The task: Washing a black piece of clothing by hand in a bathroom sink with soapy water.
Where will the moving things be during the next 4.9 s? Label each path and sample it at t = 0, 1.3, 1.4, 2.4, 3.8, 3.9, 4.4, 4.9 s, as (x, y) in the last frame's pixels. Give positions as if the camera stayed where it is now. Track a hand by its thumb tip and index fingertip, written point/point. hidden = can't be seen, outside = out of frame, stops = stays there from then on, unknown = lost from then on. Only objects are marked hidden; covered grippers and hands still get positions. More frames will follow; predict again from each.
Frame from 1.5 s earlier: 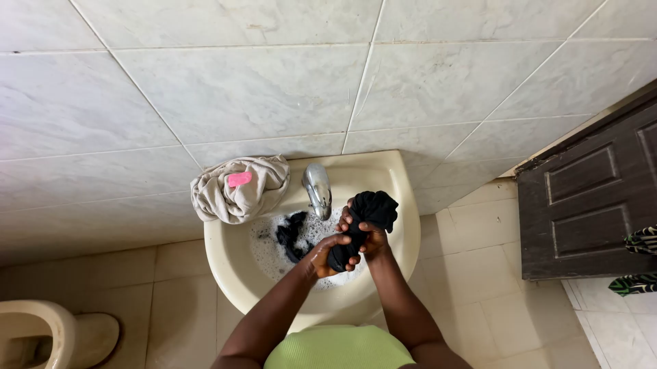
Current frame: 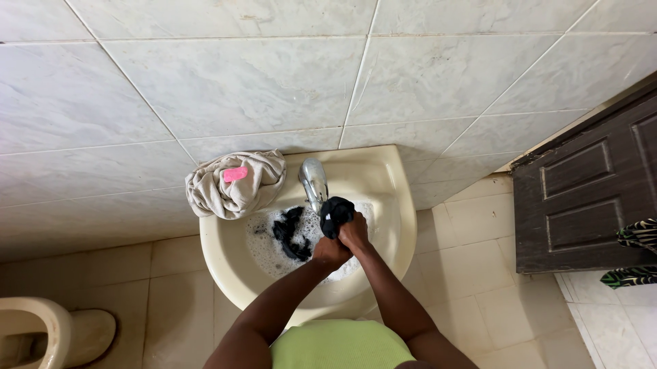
black cloth garment: (336, 217) (339, 237) (339, 237) (346, 233) stops
left hand: (355, 246)/(347, 240) (349, 238)/(353, 234) (348, 239)/(354, 234) (356, 224)/(357, 212) (352, 246)/(343, 243) (349, 243)/(342, 241) (346, 244)/(340, 244) (354, 250)/(342, 231)
right hand: (336, 221)/(340, 219) (348, 198)/(345, 187) (351, 193)/(341, 189) (355, 199)/(348, 210) (331, 208)/(344, 215) (332, 203)/(341, 216) (337, 205)/(345, 219) (341, 205)/(342, 214)

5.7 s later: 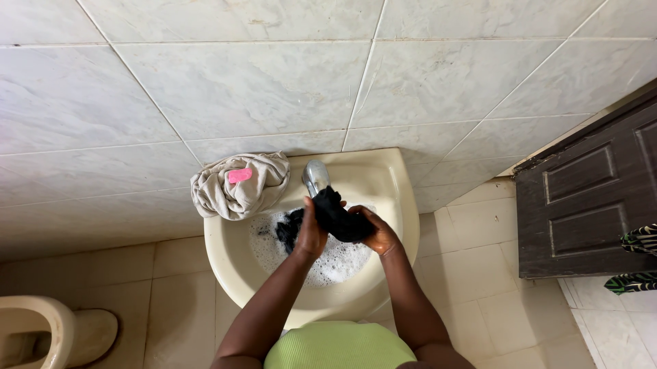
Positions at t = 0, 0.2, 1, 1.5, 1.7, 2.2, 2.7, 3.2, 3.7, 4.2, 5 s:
black cloth garment: (340, 219) (340, 218) (348, 215) (356, 212) (360, 208) (366, 198) (366, 193) (366, 189) (366, 184) (365, 180) (359, 176)
left hand: (305, 201)/(334, 194) (294, 199)/(333, 196) (319, 203)/(331, 203) (331, 201)/(339, 199) (335, 199)/(341, 196) (341, 191)/(345, 188) (342, 187)/(341, 182) (338, 183)/(340, 180) (340, 179)/(339, 175) (343, 176)/(340, 172) (338, 174)/(331, 170)
right hand: (367, 210)/(351, 209) (374, 213)/(359, 206) (384, 206)/(375, 193) (393, 204)/(385, 188) (396, 201)/(386, 183) (400, 195)/(392, 174) (400, 190)/(393, 170) (398, 188)/(393, 167) (398, 184)/(393, 163) (397, 180)/(393, 160) (382, 176)/(382, 160)

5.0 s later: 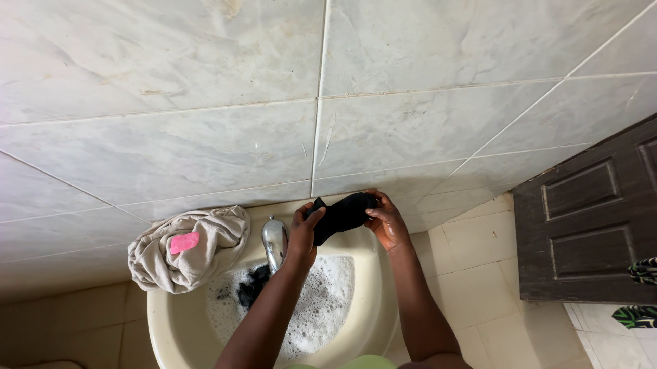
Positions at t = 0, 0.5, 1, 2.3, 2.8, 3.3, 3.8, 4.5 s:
left hand: (321, 210)/(314, 204) (315, 206)/(308, 200) (319, 205)/(306, 194) (337, 226)/(335, 215) (331, 241)/(330, 228) (312, 250)/(311, 235) (290, 261)/(292, 251) (270, 272)/(271, 265)
right hand: (369, 210)/(369, 191) (359, 209)/(364, 193) (358, 208)/(366, 197) (347, 221)/(348, 221) (342, 240)/(343, 238) (322, 253)/(323, 250) (295, 267)/(297, 266) (277, 280)/(282, 278)

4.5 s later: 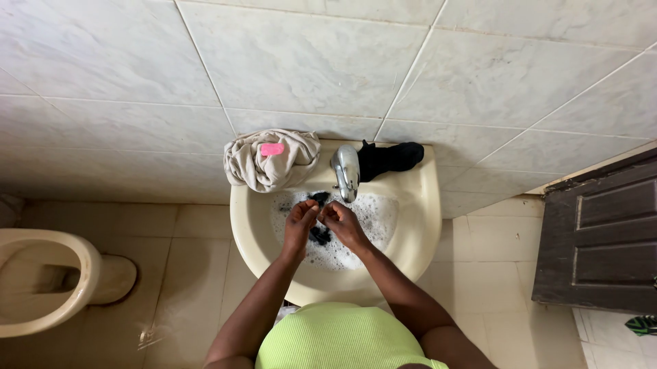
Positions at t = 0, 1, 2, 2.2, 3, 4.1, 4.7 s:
left hand: (314, 208)/(315, 203) (310, 207)/(312, 203) (295, 194)/(295, 187) (293, 194)/(290, 181) (290, 181)/(282, 170) (283, 175)/(277, 162) (286, 177)/(277, 165)
right hand: (319, 216)/(323, 216) (310, 215)/(310, 211) (290, 186)/(291, 185) (288, 181)/(290, 179) (281, 164)/(279, 159) (283, 166)/(272, 150) (281, 153)/(277, 146)

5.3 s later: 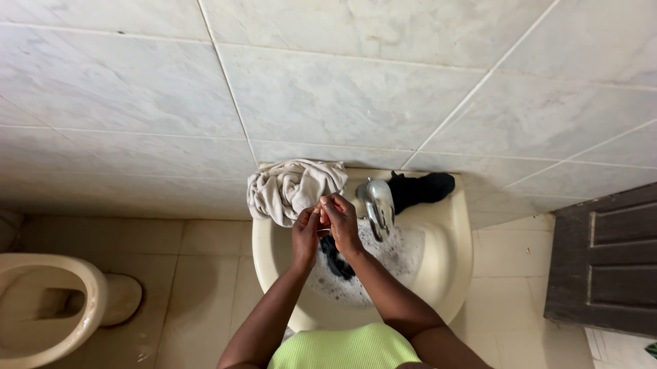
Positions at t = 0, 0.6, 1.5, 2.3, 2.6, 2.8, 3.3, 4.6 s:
black cloth garment: (335, 258) (335, 258) (344, 255) (358, 248) (358, 241) (357, 244) (354, 252) (356, 263)
pink soap bar: (322, 212) hidden hidden hidden (406, 253) (413, 250) hidden hidden
left hand: (315, 209)/(323, 209) (342, 242)/(341, 244) (339, 249)/(327, 235) (338, 228)/(338, 228) (319, 229)/(311, 227) (310, 222)/(309, 225) (359, 228)/(359, 234) (350, 220)/(354, 225)
right hand: (324, 199)/(320, 207) (338, 237)/(340, 240) (359, 241)/(359, 233) (379, 231)/(385, 235) (400, 229)/(404, 230) (408, 233)/(414, 228) (350, 249)/(349, 241) (366, 257)/(366, 244)

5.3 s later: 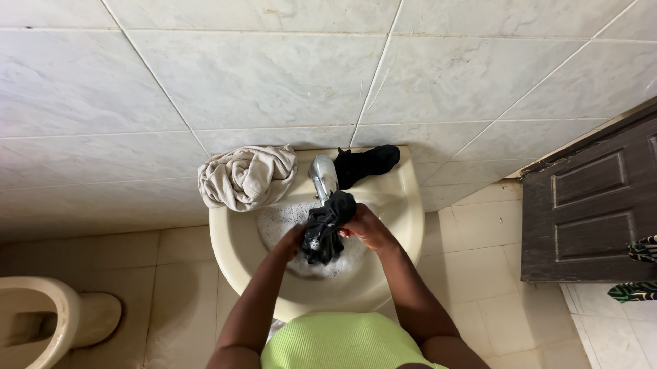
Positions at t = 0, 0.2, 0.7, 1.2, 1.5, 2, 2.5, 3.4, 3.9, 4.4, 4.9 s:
black cloth garment: (326, 228) (329, 226) (323, 231) (328, 231) (329, 230) (325, 230) (328, 234) (322, 213) (337, 231) (329, 233) (345, 221)
left hand: (307, 220)/(318, 224) (309, 211)/(323, 225) (318, 205)/(321, 205) (313, 218)/(313, 204) (310, 208)/(313, 205) (305, 195)/(308, 195) (322, 225)/(322, 215) (286, 192)/(289, 192) (338, 222)/(351, 217) (322, 245)/(316, 227) (332, 239)/(333, 226)
right hand: (337, 223)/(337, 225) (342, 219)/(339, 217) (327, 236)/(331, 224) (334, 216)/(337, 220) (342, 210)/(348, 214) (341, 226)/(344, 222) (343, 212)/(338, 213) (369, 192)/(368, 191) (322, 230)/(318, 222) (324, 218)/(319, 214) (356, 207)/(350, 202)

